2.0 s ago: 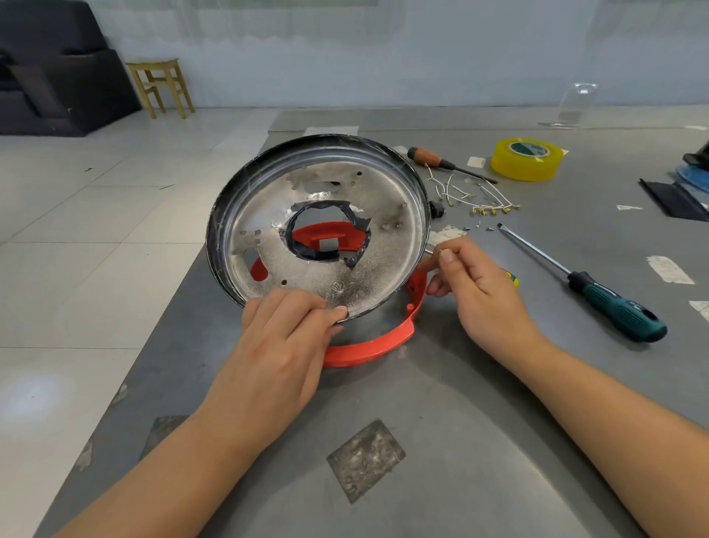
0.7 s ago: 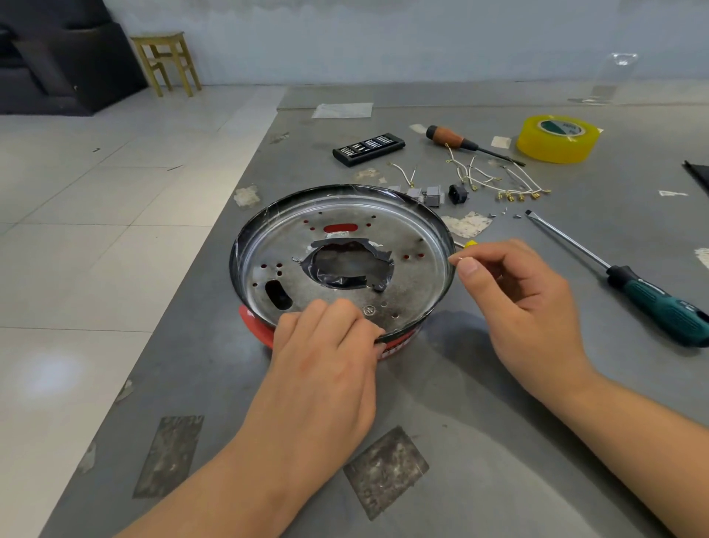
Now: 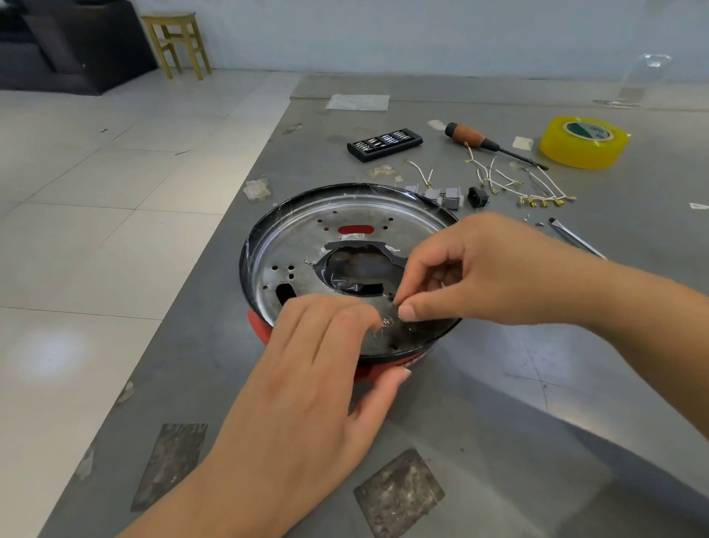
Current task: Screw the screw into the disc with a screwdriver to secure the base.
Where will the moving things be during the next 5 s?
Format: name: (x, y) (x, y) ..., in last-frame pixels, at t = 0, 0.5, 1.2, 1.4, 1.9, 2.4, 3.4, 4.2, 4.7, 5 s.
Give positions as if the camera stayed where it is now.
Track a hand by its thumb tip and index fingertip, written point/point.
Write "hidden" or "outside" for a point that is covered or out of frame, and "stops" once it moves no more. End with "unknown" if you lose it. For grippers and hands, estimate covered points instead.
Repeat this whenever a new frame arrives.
small silver screw: (397, 307) (369, 279) (367, 282) (365, 283) (397, 339) (390, 346) (391, 325) (385, 342) stops
left hand: (399, 363)/(372, 326) (367, 289)/(370, 275) (362, 281)/(357, 288) (368, 285)/(357, 292) (388, 373)/(371, 357) (376, 360)/(370, 357) (372, 337)/(373, 325) (370, 358)/(369, 343) (377, 367)/(368, 350) (375, 361)/(367, 352)
right hand: (401, 312)/(401, 306) (370, 285)/(374, 277) (366, 275)/(373, 281) (368, 281)/(372, 283) (389, 328)/(394, 324) (386, 340)/(393, 333) (399, 315)/(405, 315) (381, 333)/(394, 328) (381, 336)/(392, 330) (385, 331)/(393, 326)

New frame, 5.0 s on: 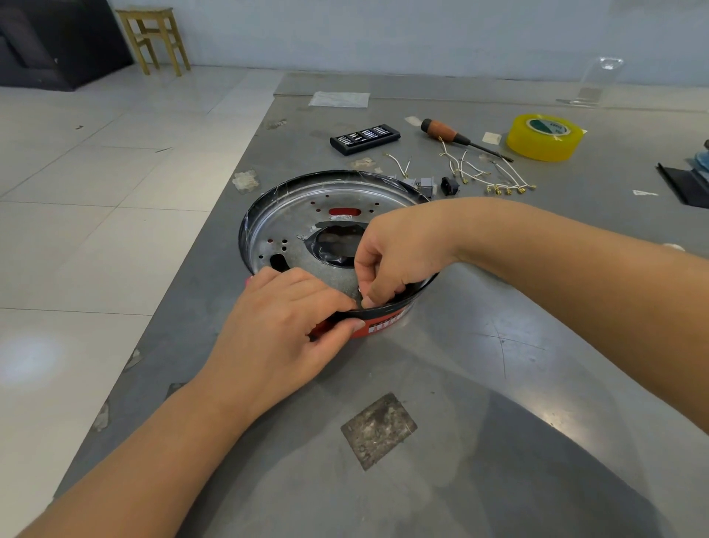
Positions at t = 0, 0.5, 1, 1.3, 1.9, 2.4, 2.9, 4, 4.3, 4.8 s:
green and yellow screwdriver: (493, 261) (493, 261) (493, 261) (493, 261) (479, 242) (468, 226) (431, 171) (427, 165) (421, 158) (396, 182)
left hand: (357, 318)/(350, 313) (364, 315)/(343, 316) (366, 311)/(347, 312) (370, 315)/(360, 299) (379, 309)/(365, 311) (325, 255)/(328, 211) (341, 265)/(338, 257) (367, 316)/(345, 318) (366, 315)/(343, 317) (365, 313)/(337, 313)
right hand: (366, 298)/(373, 293) (368, 295)/(369, 292) (368, 297)/(371, 294) (432, 188)/(428, 193) (481, 248)/(490, 246) (468, 237)/(456, 211) (419, 147)/(445, 118) (400, 172)/(434, 73) (385, 177)/(414, 55) (371, 133)/(355, 65)

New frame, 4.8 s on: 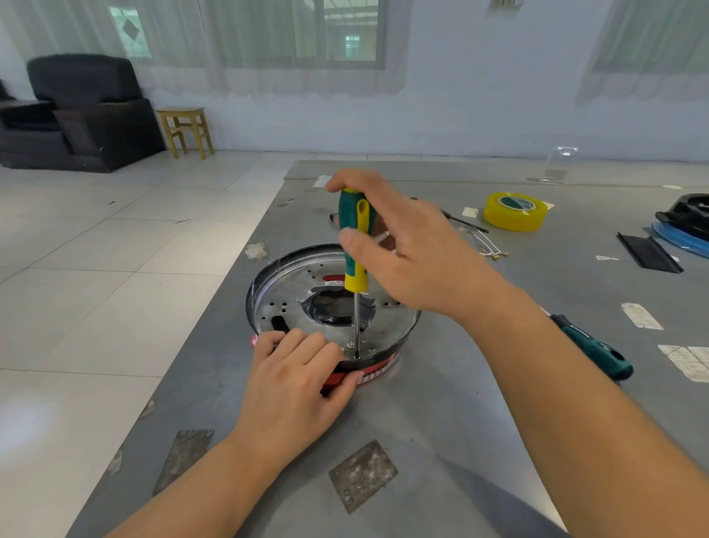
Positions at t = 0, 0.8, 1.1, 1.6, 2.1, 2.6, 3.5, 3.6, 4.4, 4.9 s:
green and yellow screwdriver: (356, 264) (360, 273) (352, 272) (364, 269) (363, 272) (360, 272) (355, 272) (353, 277) (346, 278) (356, 270)
left hand: (352, 365)/(328, 366) (352, 364)/(327, 367) (351, 364)/(328, 367) (352, 365)/(328, 367) (351, 365)/(329, 368) (351, 365)/(329, 368) (352, 366)/(330, 367) (353, 367)/(330, 368) (356, 369)/(347, 361) (355, 369)/(346, 361)
right hand: (347, 226)/(335, 184) (319, 197)/(347, 226) (332, 212)/(308, 199) (333, 201)/(353, 227) (328, 207)/(343, 215) (347, 209)/(314, 188) (344, 215)/(320, 202) (339, 218)/(319, 215) (331, 211)/(307, 203) (350, 213)/(323, 200)

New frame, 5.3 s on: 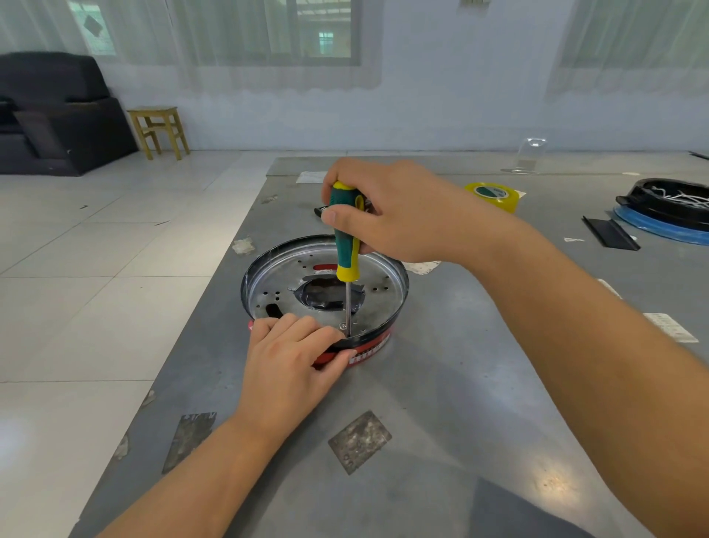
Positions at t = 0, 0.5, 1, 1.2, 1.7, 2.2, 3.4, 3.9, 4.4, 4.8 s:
round metal disc with black rim: (325, 292) (324, 293) (326, 293) (325, 292) (326, 292) (327, 284) (324, 226) (316, 231) stops
red plastic base: (362, 349) (362, 349) (362, 349) (362, 349) (362, 349) (363, 351) (281, 192) (281, 191) (285, 190) (290, 188)
green and yellow screwdriver: (348, 255) (355, 258) (431, 180) (455, 239) (437, 299) hidden (442, 299) stops
small silver screw: (349, 335) (349, 337) hidden hidden hidden hidden (271, 273) (254, 264) (248, 258) (251, 256)
left hand: (349, 346)/(337, 343) (348, 346)/(337, 343) (347, 346)/(333, 346) (348, 346)/(342, 336) (348, 351)/(340, 342) (342, 346)/(336, 344) (316, 284)/(303, 268) (297, 277)/(281, 264) (276, 269)/(277, 264) (269, 254)/(274, 258)
right hand: (328, 206)/(332, 205) (321, 195)/(358, 195) (435, 146)/(461, 149) (465, 234)/(488, 235) (441, 309)/(439, 296) (387, 279)/(385, 281) (375, 267)/(376, 267) (361, 286)/(357, 276) (359, 286)/(358, 280) (359, 292)/(359, 275)

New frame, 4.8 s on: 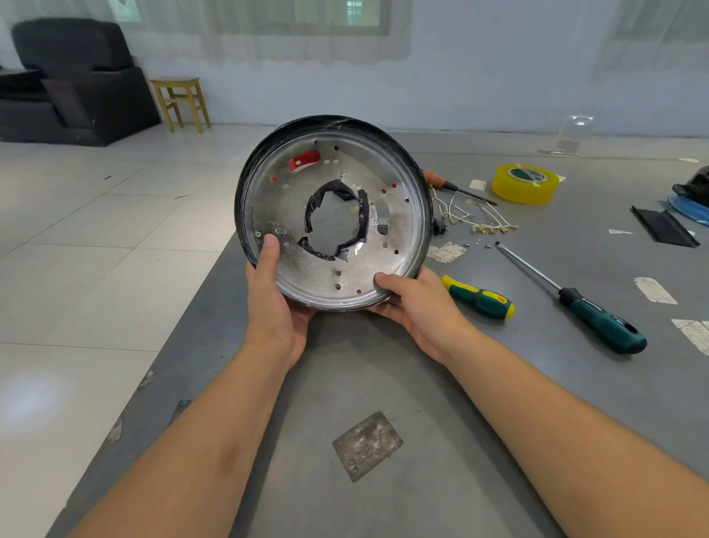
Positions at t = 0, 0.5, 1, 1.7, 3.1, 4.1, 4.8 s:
red plastic base: (304, 160) (320, 154) (315, 153) (320, 152) (328, 147) (326, 149) (306, 153)
small silver screw: (258, 234) (271, 225) (263, 222) (264, 218) (270, 209) (270, 210) (256, 216)
small silver screw: hidden hidden hidden hidden (460, 239) (458, 205) (375, 326)
left hand: (276, 233)/(284, 237) (347, 283)/(328, 260) (333, 272)/(314, 255) (333, 273)/(319, 255) (325, 264)/(301, 244) (325, 265)/(303, 252) (317, 266)/(290, 255)
right hand: (374, 279)/(376, 261) (381, 274)/(382, 256) (372, 273)/(383, 271) (376, 274)/(374, 278) (467, 238)/(460, 234) (462, 211)/(456, 198) (377, 315)/(368, 312)

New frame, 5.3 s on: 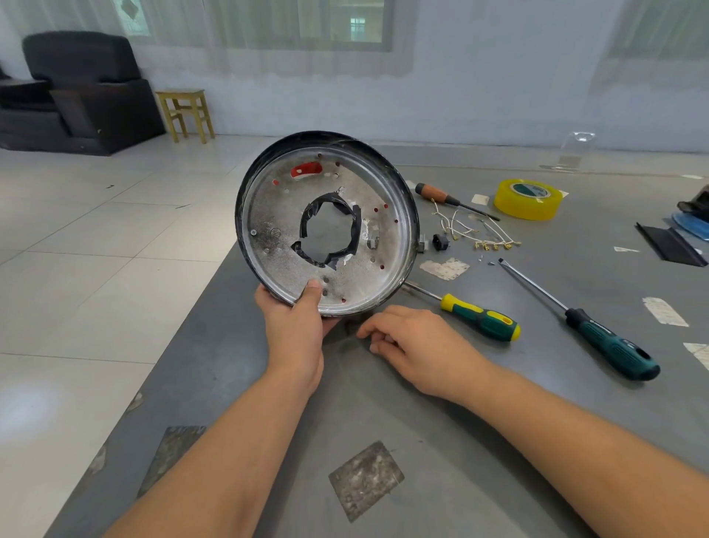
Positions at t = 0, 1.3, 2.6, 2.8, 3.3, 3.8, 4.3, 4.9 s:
round metal disc with black rim: (327, 225) (323, 224) (340, 229) (330, 228) (327, 227) (331, 227) (345, 231) (354, 231)
red plastic base: (307, 169) (302, 168) (329, 172) (314, 171) (313, 169) (316, 169) (335, 171) (347, 170)
small silver screw: (254, 232) (250, 233) (263, 225) (252, 229) (249, 228) (252, 227) (268, 221) (276, 220)
small silver screw: (369, 343) (368, 347) (361, 319) (353, 330) (355, 329) (355, 332) (364, 292) (343, 317)
left hand: (317, 283)/(289, 274) (314, 282)/(287, 272) (315, 282)/(301, 270) (306, 279)/(297, 268) (297, 277)/(292, 266) (299, 278)/(296, 270) (305, 277)/(298, 266) (310, 276)/(302, 264)
right hand: (371, 341)/(356, 332) (372, 341)/(368, 340) (370, 316)/(364, 314) (363, 328)/(359, 328) (363, 329)/(359, 328) (363, 332)/(360, 330) (373, 296)/(365, 289) (341, 315)/(348, 314)

